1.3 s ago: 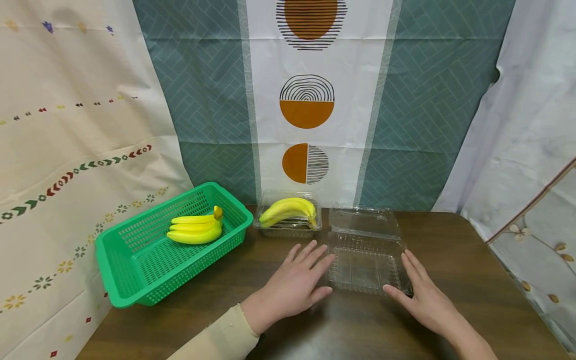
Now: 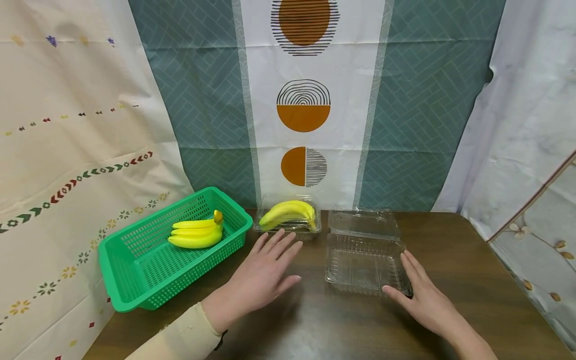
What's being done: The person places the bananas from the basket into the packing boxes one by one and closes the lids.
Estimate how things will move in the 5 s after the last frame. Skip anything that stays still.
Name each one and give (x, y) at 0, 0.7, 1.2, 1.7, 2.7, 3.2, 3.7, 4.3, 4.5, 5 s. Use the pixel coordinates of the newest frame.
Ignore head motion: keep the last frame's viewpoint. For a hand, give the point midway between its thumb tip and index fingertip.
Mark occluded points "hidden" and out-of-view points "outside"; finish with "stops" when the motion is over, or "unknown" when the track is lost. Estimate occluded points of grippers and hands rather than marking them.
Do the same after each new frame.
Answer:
left hand: (297, 262) (277, 254) (263, 250) (250, 243) (224, 228) (213, 222) (205, 213) (202, 211) stops

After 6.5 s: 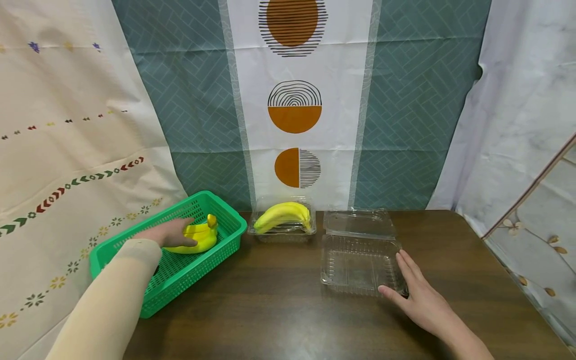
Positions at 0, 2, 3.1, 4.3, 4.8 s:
yellow banana bunch: (196, 238) (196, 239) (197, 240) (185, 232) (185, 223)
left hand: (193, 232) (191, 237) (191, 236) (174, 225) (174, 218)

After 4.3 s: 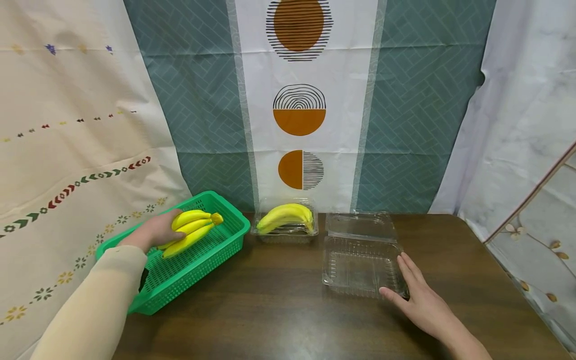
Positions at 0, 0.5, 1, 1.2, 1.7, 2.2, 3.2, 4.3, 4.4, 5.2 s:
yellow banana bunch: (192, 229) (193, 221) (194, 216) (195, 211) (201, 207) (209, 205) (227, 202) (266, 204) (269, 205) (292, 209)
left hand: (179, 224) (179, 217) (181, 213) (181, 209) (186, 205) (194, 203) (212, 201) (252, 203) (256, 204) (279, 208)

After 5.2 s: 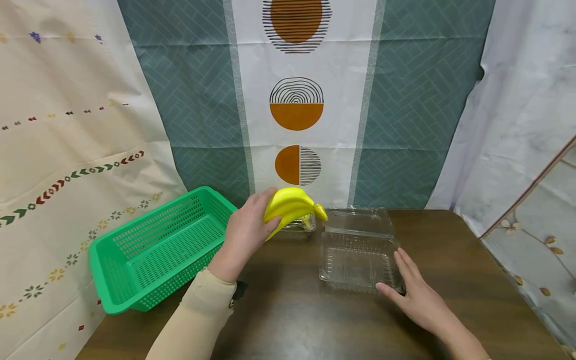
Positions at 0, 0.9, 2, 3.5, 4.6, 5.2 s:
yellow banana bunch: (289, 206) (326, 213) (351, 222) (361, 241) (363, 250) (365, 251)
left hand: (276, 204) (315, 211) (338, 220) (349, 238) (352, 245) (353, 247)

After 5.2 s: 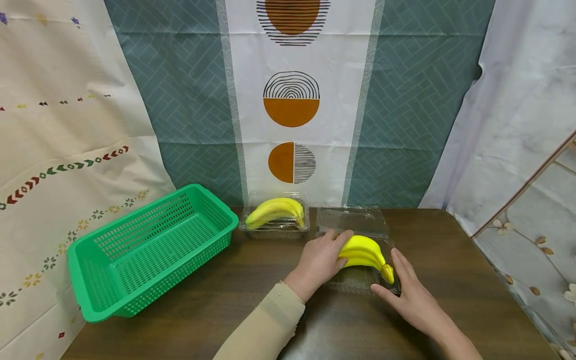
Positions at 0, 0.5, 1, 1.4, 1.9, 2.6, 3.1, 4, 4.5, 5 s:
left hand: (349, 247) (351, 251) (355, 250) (354, 242) (340, 230) (336, 228) (335, 227) (333, 224) stops

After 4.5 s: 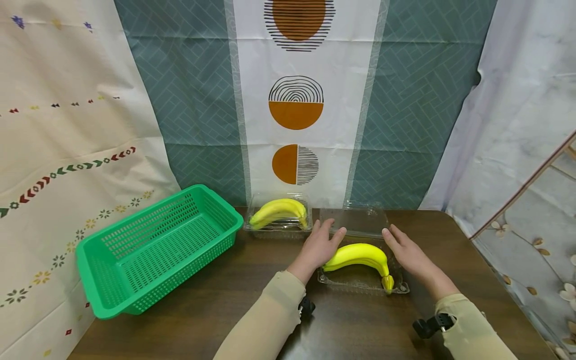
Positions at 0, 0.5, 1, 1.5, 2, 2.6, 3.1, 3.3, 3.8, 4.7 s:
left hand: (337, 224) (337, 222) (336, 216) (334, 207) (333, 203) unknown

